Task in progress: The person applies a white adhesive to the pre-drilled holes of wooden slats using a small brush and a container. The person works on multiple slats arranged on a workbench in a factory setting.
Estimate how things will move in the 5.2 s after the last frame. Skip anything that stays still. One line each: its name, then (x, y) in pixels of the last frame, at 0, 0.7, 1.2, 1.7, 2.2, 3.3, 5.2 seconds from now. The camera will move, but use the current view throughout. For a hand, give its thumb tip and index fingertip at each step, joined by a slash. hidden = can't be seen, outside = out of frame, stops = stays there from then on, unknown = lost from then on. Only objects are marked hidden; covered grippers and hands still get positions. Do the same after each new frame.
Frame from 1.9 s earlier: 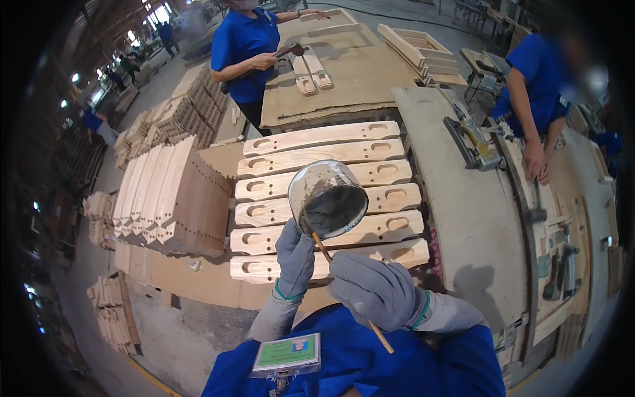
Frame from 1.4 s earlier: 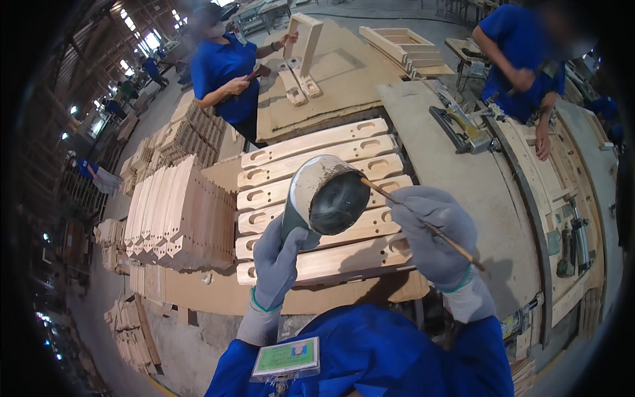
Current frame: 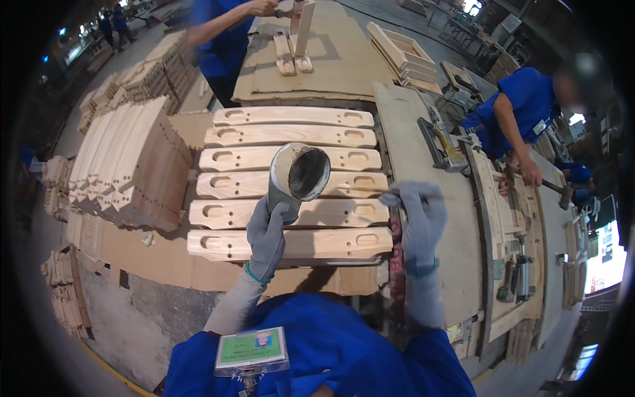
left hand: (281, 206)/(281, 193) (290, 216)/(286, 207) (290, 218)/(285, 206) (291, 216)/(285, 205) (284, 221)/(286, 207) (296, 223)/(296, 214) (294, 227)/(295, 213)
right hand: (404, 191)/(403, 193) (366, 168)/(371, 172) (364, 161)/(370, 166) (367, 169)/(371, 173) (358, 223)/(365, 218) (395, 201)/(392, 201) (383, 212)/(382, 211)

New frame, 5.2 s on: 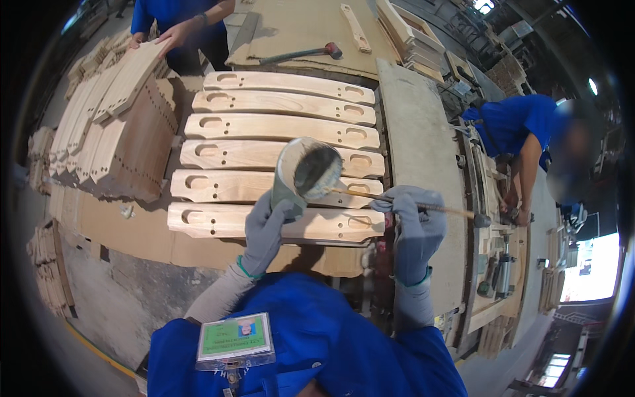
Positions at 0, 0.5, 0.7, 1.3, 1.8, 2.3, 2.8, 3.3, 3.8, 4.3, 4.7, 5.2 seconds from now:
left hand: (285, 206)/(286, 190) (276, 210)/(274, 185) (271, 206)/(268, 180) (250, 194)/(245, 166) (272, 194)/(269, 170) (286, 209)/(287, 196) (283, 204)/(281, 190) stops
right hand: (385, 198)/(384, 196) (385, 225)/(392, 226) (378, 236)/(395, 230) (340, 288)/(337, 286) (347, 281)/(349, 272) (383, 221)/(382, 219) (361, 228)/(363, 225) (365, 227)/(358, 221) (366, 225)/(364, 223) (361, 224)/(356, 216) (359, 231)/(356, 228) (356, 234)/(360, 236)

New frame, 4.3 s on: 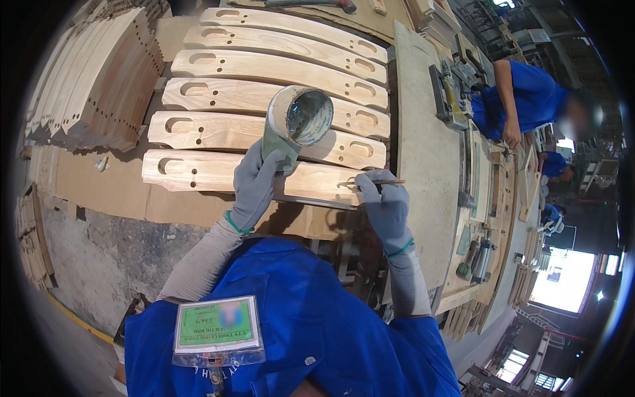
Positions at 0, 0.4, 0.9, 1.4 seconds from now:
right hand: (363, 187)/(360, 177) (361, 195)/(358, 190) (358, 197)/(362, 200) (398, 200)/(400, 194)

